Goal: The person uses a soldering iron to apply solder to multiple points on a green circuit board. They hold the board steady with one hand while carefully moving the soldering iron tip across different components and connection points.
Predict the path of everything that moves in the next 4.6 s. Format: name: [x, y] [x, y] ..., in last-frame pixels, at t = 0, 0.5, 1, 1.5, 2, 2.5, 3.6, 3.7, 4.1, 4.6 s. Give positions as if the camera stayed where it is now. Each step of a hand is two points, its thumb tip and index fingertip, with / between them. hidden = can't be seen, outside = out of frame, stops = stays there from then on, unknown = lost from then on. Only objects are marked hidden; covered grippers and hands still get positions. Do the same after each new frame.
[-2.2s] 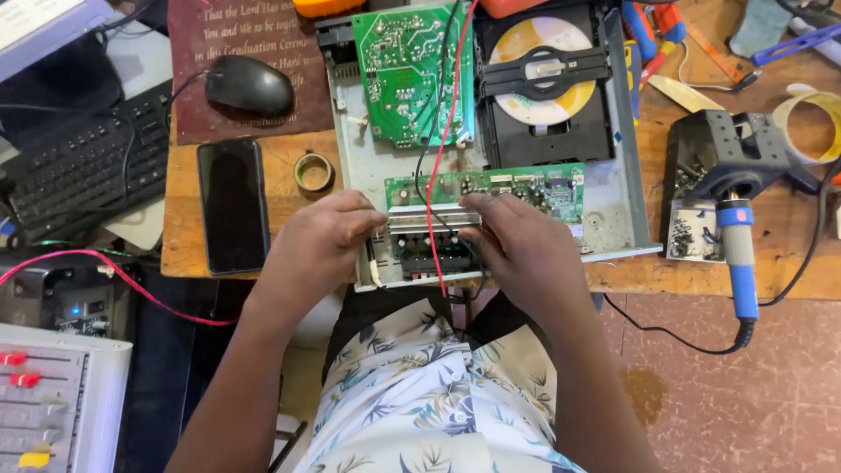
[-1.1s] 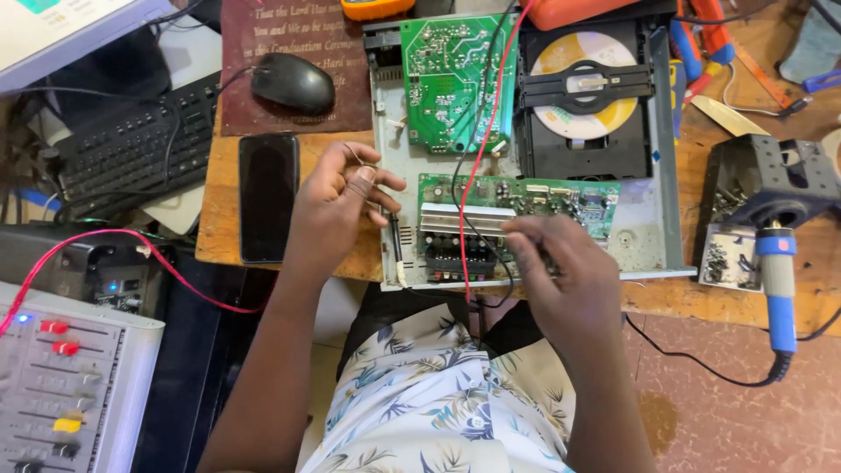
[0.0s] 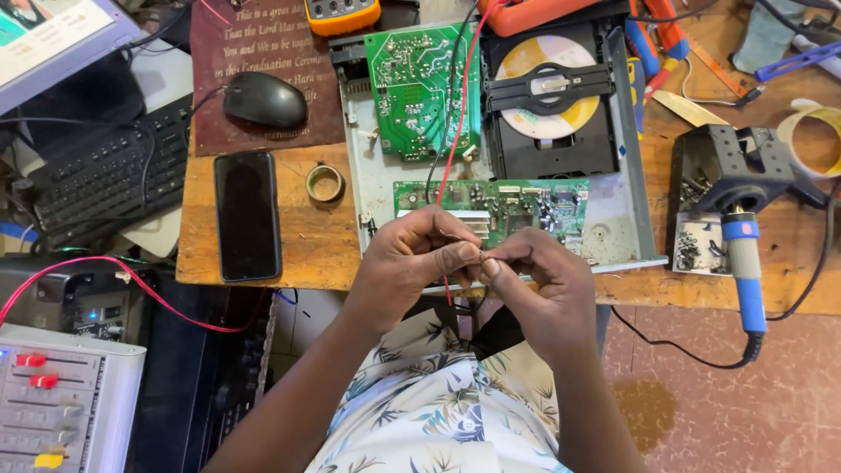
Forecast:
green circuit board with silver heatsink: [490, 218] [490, 218] [490, 218] [490, 218] [490, 218] [490, 218] [512, 209] [515, 205] [524, 220] [533, 183]
blue and grey soldering iron: [741, 236] [741, 236] [747, 243] [780, 263] [794, 292] outside [651, 155] [652, 160] [663, 181] [704, 143]
thin solder wire: [480, 256] [432, 221] [428, 211] [430, 213] [431, 216] [448, 214] hidden hidden hidden [386, 182]
left hand: [474, 250]/[476, 239] [421, 208]/[415, 208] [412, 207]/[411, 205] [415, 212]/[414, 207] [419, 215]/[418, 210] [445, 220]/[445, 213] [474, 182]/[486, 194] [477, 192]/[492, 200] [446, 215]/[456, 215] [407, 176]/[406, 178]
right hand: [491, 258]/[488, 255] [651, 224]/[642, 215] [741, 267]/[768, 232] [798, 306]/[799, 277] [828, 332]/[832, 304] outside [588, 204]/[613, 209] [590, 209]/[612, 220] [582, 232]/[636, 251] [633, 196]/[693, 211]

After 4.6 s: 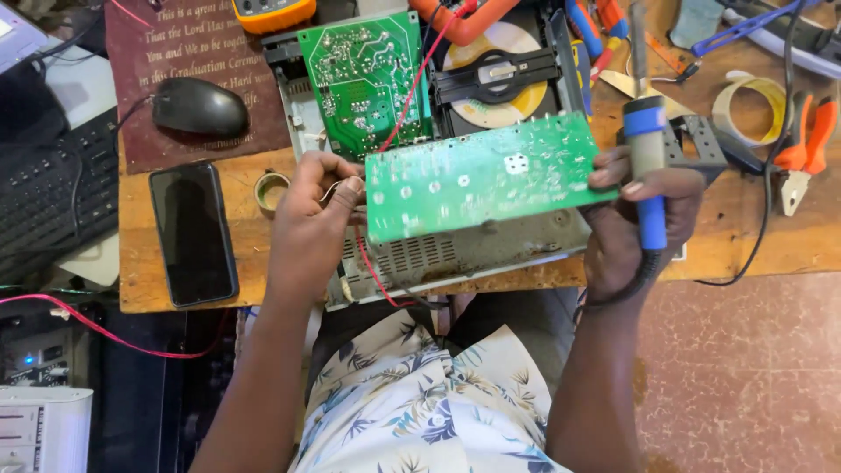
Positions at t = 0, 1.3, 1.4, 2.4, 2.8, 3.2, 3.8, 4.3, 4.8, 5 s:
green circuit board with silver heatsink: [484, 177] [483, 203] stops
blue and grey soldering iron: [644, 126] [606, 237] [607, 237] [598, 236] stops
thin solder wire: [334, 188] [497, 168] [498, 167] [503, 163] [502, 162] [502, 163] [502, 163] stops
left hand: [355, 180]/[355, 182] [473, 176]/[491, 170] [479, 176]/[493, 171] [489, 164]/[503, 163] [490, 165]/[500, 162] [491, 163]/[501, 165] [493, 165]/[500, 163] [484, 168]/[500, 162] [493, 166]/[505, 162] [491, 166]/[506, 160]
right hand: [582, 183]/[639, 194] [667, 254]/[627, 234] [668, 255]/[628, 237] [651, 257]/[620, 232] [650, 252]/[619, 231] [645, 254]/[617, 233] [636, 264]/[612, 242] [638, 263]/[612, 242] [647, 259]/[624, 229] [644, 260]/[621, 229]

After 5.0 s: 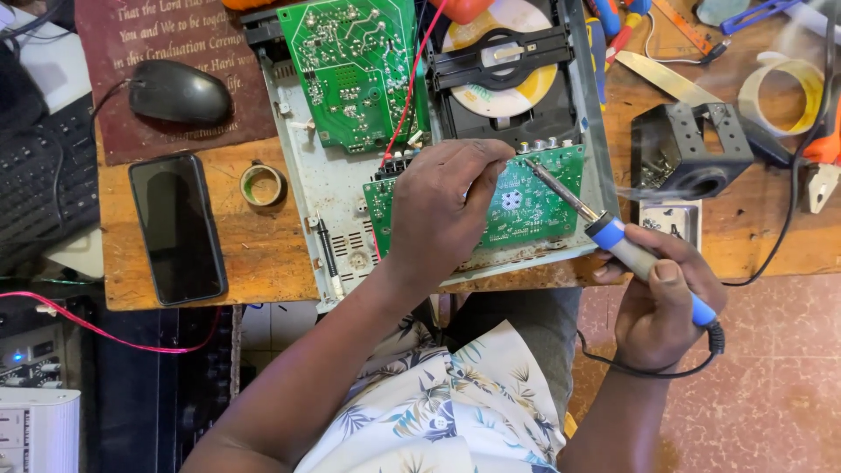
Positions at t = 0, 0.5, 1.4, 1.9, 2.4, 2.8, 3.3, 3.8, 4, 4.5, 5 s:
thin solder wire: [515, 155] [514, 155] [520, 154] [517, 158] [521, 158] [521, 159] [519, 159] [516, 155] [516, 155] [524, 155] [536, 149]
left hand: [496, 162]/[513, 154] [497, 162]/[512, 154] [506, 159]/[518, 156] [502, 164]/[517, 159] [509, 162]/[522, 155] [512, 162]/[522, 156] [512, 163]/[522, 158] [499, 166]/[515, 161] [497, 166]/[513, 160] [504, 165]/[519, 160] [520, 157]/[535, 150]

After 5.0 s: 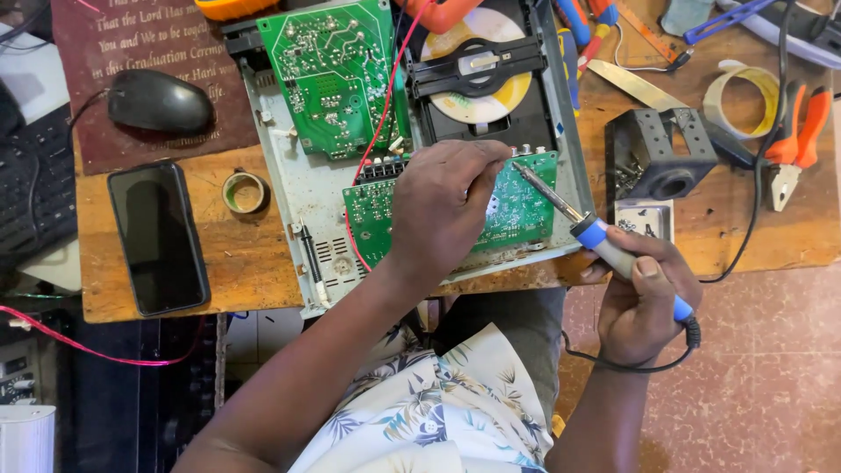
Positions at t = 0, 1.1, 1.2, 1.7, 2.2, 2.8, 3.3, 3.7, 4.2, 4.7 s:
left hand: [496, 162]/[510, 154] [487, 160]/[505, 148] [483, 159]/[504, 148] [481, 168]/[505, 151] [482, 168]/[504, 162] [481, 166]/[505, 160] [483, 165]/[505, 159] [482, 166]/[506, 158] [468, 173]/[490, 160] [474, 170]/[499, 156]

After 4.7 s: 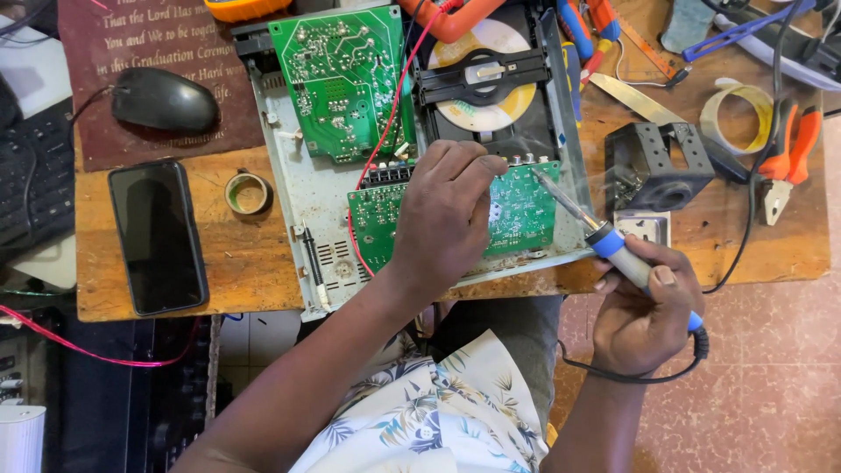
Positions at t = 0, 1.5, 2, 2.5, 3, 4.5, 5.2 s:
blue and grey soldering iron: [608, 244] [591, 257] [590, 255] [588, 257] [590, 257] stops
right hand: [655, 277]/[630, 249] [640, 291]/[615, 260] [638, 289]/[614, 259] [636, 291]/[615, 265] [637, 290]/[614, 265] [646, 290]/[620, 265] [647, 287]/[622, 260]

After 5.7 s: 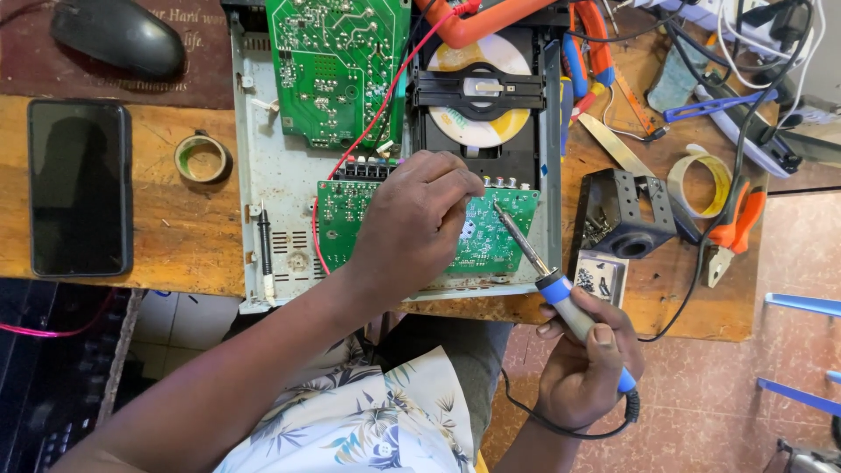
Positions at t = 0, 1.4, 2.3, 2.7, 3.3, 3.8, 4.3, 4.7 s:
blue and grey soldering iron: [556, 289] [590, 301] [566, 294] [561, 290] [561, 289] [565, 288] [560, 286] [558, 288]
left hand: [457, 194]/[479, 194] [458, 203]/[486, 196] [461, 200]/[482, 194] [469, 208]/[488, 207] [468, 203]/[485, 202] [464, 203]/[483, 198] [471, 203]/[488, 195] [474, 200]/[488, 196]
right hand: [599, 332]/[578, 298] [653, 336]/[619, 318] [624, 327]/[590, 309] [620, 318]/[583, 300] [620, 317]/[582, 299] [623, 319]/[586, 299] [617, 318]/[578, 295] [613, 320]/[578, 298]

